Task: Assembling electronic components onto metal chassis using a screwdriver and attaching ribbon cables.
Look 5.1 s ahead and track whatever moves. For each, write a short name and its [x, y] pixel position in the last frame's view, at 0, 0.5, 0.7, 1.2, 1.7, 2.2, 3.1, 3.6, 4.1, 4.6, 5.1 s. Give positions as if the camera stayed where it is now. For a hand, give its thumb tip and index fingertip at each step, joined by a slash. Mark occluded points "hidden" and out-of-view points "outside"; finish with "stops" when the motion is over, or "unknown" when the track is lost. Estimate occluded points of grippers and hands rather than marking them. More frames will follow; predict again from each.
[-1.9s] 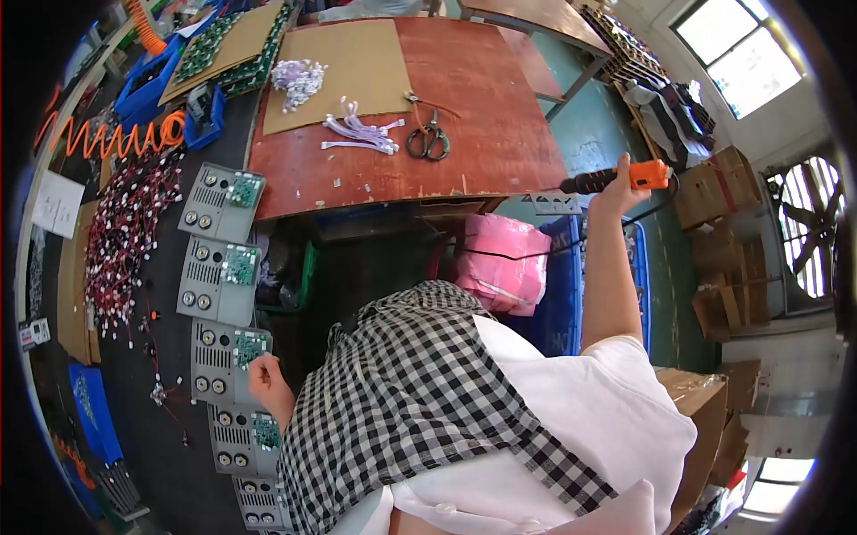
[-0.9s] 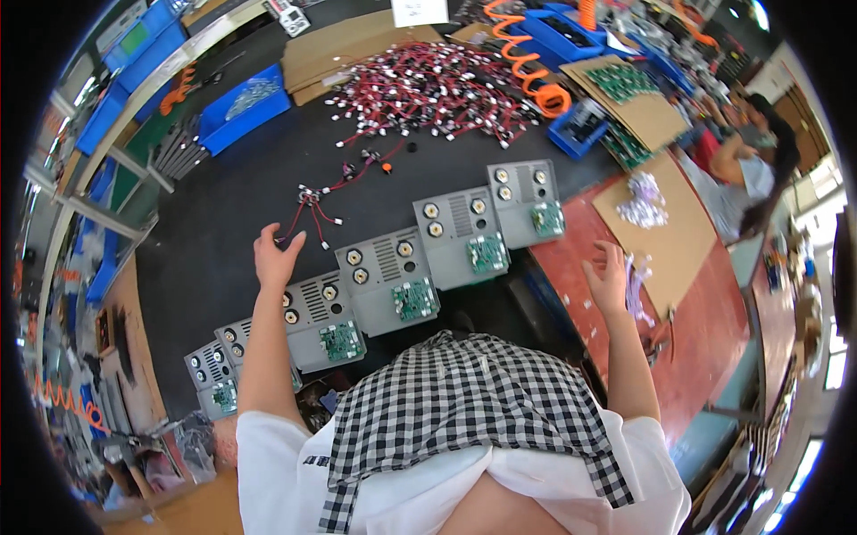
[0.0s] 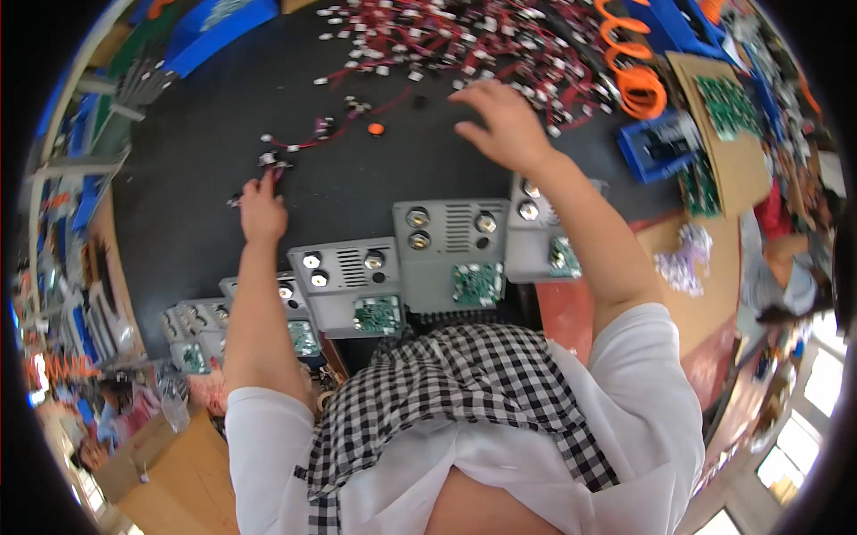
red wire harness with switches: [269, 167] [248, 151] [252, 140] [258, 193] stops
bunch of lilac ribbon cables: [613, 320] [613, 320] [613, 320] [650, 303] [533, 268] [385, 312] [405, 334] [385, 321] [378, 319] stops
lilac ribbon cable: hidden hidden hidden hidden hidden hidden [515, 342] [538, 272] [533, 259] [552, 275] [542, 265]
left hand: [276, 199]/[268, 168] [254, 176]/[248, 155] [260, 166]/[243, 146] [254, 230]/[245, 210] [426, 317]/[446, 294] [397, 341]/[410, 354] [422, 337]/[427, 351] [399, 327]/[408, 334] [389, 326]/[399, 333] unknown
right hand: [469, 128]/[467, 101] [626, 355]/[637, 354] [618, 329]/[633, 330] [643, 323]/[646, 321] [527, 318]/[528, 309] [436, 369]/[428, 349] [520, 281]/[523, 274] [564, 242]/[572, 245] [559, 237]/[567, 238] [562, 241]/[570, 247] [560, 240]/[569, 245]

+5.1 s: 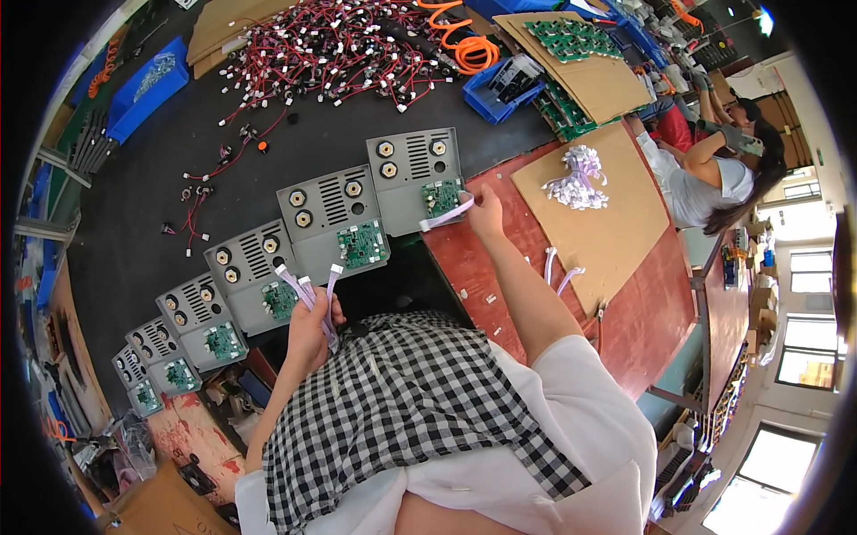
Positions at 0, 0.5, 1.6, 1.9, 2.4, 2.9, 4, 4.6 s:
bunch of lilac ribbon cables: [313, 296] [311, 299] [298, 271] [313, 278] [307, 289] [311, 292] [269, 283] [276, 329]
lilac ribbon cable: [449, 214] [429, 215] [426, 201] stops
lilac ribbon cable: hidden hidden [418, 260] [431, 227] [393, 230] [366, 215] [353, 244] [353, 244]
lilac ribbon cable: hidden hidden hidden hidden hidden hidden [295, 286] [284, 313]
left hand: [322, 290]/[332, 299] [318, 295]/[328, 301] [318, 268]/[336, 274] [327, 276]/[346, 286] [316, 284]/[337, 291] [316, 280]/[336, 286] [283, 288]/[303, 281] [291, 330]/[302, 337]
right hand: [462, 196]/[472, 198] [458, 196]/[464, 194] [414, 228]/[419, 227] [431, 206]/[440, 205] [407, 210]/[417, 200] [396, 211]/[404, 195] [335, 305]/[336, 303] [295, 311]/[285, 305]

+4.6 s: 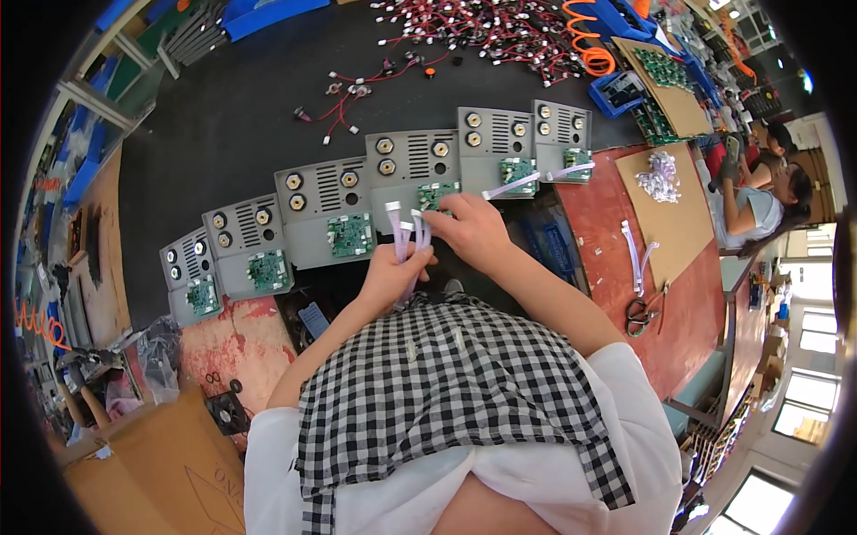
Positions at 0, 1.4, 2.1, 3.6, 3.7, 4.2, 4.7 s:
bunch of lilac ribbon cables: [407, 245] [411, 229] [385, 236] [376, 250] [378, 243] [382, 260] hidden
lilac ribbon cable: [420, 230] [448, 178] [522, 205] stops
left hand: [429, 248]/[434, 260] [404, 211]/[418, 214] [400, 237]/[409, 262] [382, 231]/[402, 230] [388, 231]/[404, 234] [397, 249]/[409, 273] [313, 265]/[336, 260]
right hand: [440, 228]/[433, 217] [462, 193]/[470, 186] [452, 218]/[450, 208] [438, 216]/[453, 214] [440, 215]/[454, 210] [402, 250]/[390, 240] [398, 208]/[401, 202]

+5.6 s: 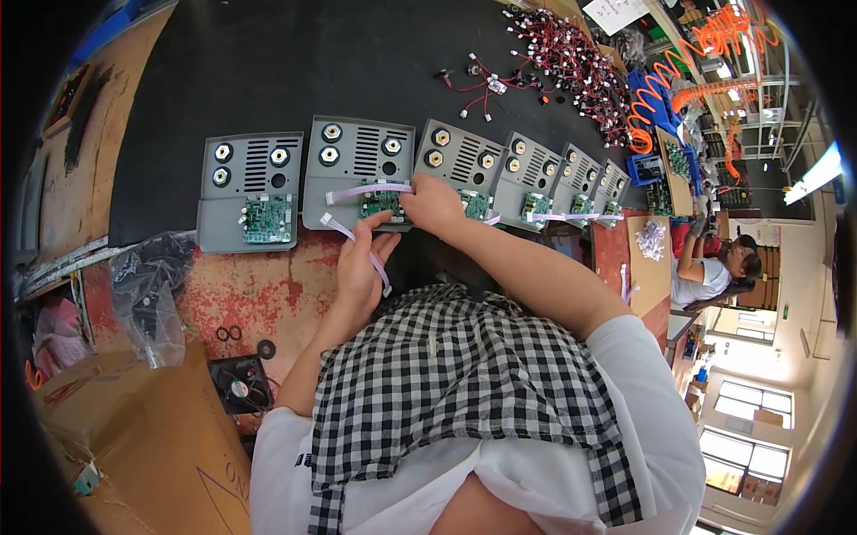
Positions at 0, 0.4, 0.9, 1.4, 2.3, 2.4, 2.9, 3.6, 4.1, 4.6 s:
gray chassis with circuit board: [250, 193] [250, 193] [250, 193] [244, 156] [673, 228] [674, 222] [641, 192] [671, 242] [664, 238] [643, 231]
small bunch of lilac ribbon cables: [627, 285] [627, 285] [627, 285] [627, 285] [627, 285] [627, 285] [627, 285] [627, 285] [622, 285] [646, 270]
lilac ribbon cable: [367, 190] [415, 144] [387, 174] stops
lilac ribbon cable: [362, 246] [357, 240] [366, 260] [396, 233] [587, 254] [592, 250] [600, 228] [606, 269] [594, 264] [586, 240]
left hand: [358, 220]/[384, 214] [355, 217]/[381, 210] [384, 267]/[389, 287] [206, 197]/[221, 190] [552, 241]/[542, 207] [556, 240]/[546, 210] [573, 219]/[553, 195] [586, 252]/[574, 230] [580, 245]/[572, 231] [584, 220]/[570, 208]
right hand: [407, 195]/[415, 193] [403, 190]/[417, 181] [381, 252]/[365, 239] [404, 203]/[411, 188] [582, 212]/[580, 208] [585, 211]/[584, 209] [595, 211]/[597, 212] [596, 300]/[611, 297] [597, 301]/[609, 300] [622, 282]/[624, 284]

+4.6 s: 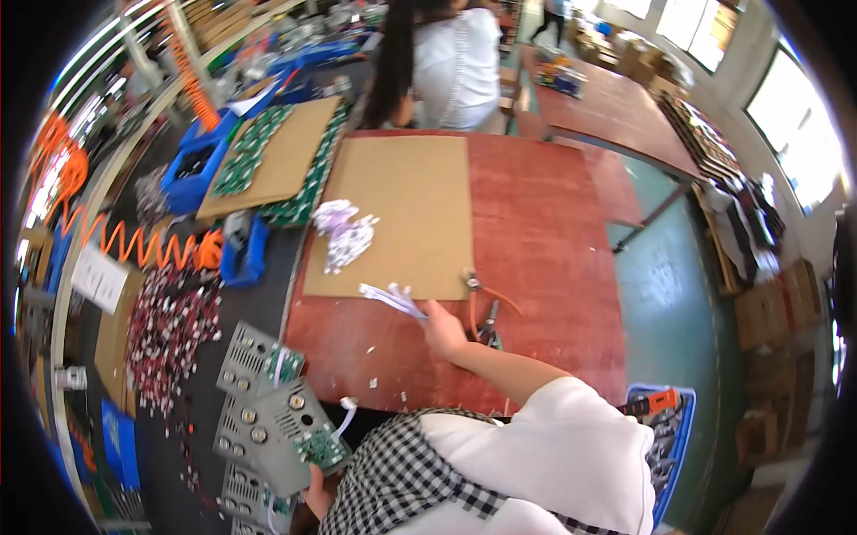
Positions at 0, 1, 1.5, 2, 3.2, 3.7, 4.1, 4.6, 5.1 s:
gray chassis with circuit board: [297, 436] [289, 421] [296, 431] [296, 442] outside outside outside outside outside
small bunch of lilac ribbon cables: [399, 301] [411, 313] [419, 325] [398, 306] [407, 429] hidden hidden hidden hidden
lilac ribbon cable: [344, 420] [356, 409] [360, 416] [360, 422] outside outside outside hidden hidden
left hand: [311, 460]/[305, 450] [309, 454]/[304, 443] [313, 461]/[308, 454] [313, 469]/[309, 459] outside outside outside outside outside
right hand: [423, 316]/[428, 311] [415, 324]/[410, 324] [418, 333]/[412, 335] [391, 323]/[387, 320] [357, 474]/[333, 473] outside outside outside outside

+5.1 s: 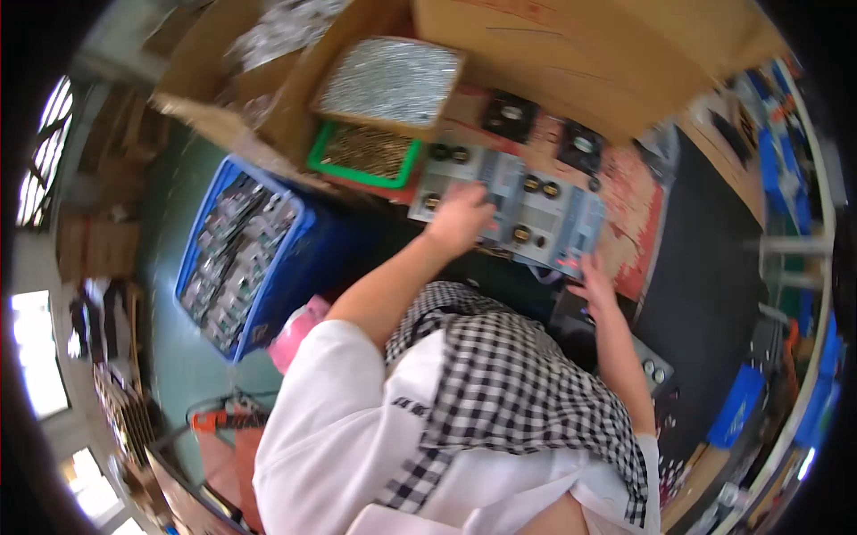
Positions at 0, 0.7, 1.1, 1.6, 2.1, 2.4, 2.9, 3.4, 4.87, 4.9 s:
gray chassis with circuit board: [466, 190] [448, 171] stops
gray chassis with circuit board: [552, 223] [534, 192] stops
gray chassis with circuit board: [576, 321] [636, 347] [652, 269] [596, 231] stops
left hand: [478, 224]/[477, 216] [546, 232]/[548, 223] [554, 232]/[550, 220] [546, 240]/[544, 222] [521, 209]/[526, 177] [513, 105]/[522, 53] outside [561, 37]/outside [557, 43]/outside unknown
right hand: [582, 254]/[585, 245] [593, 338]/[625, 319] [669, 293]/[677, 267] [606, 251]/[629, 244] [600, 263]/[609, 272] [597, 259]/[604, 260] [597, 260]/[613, 253] [625, 317]/[644, 315] stops

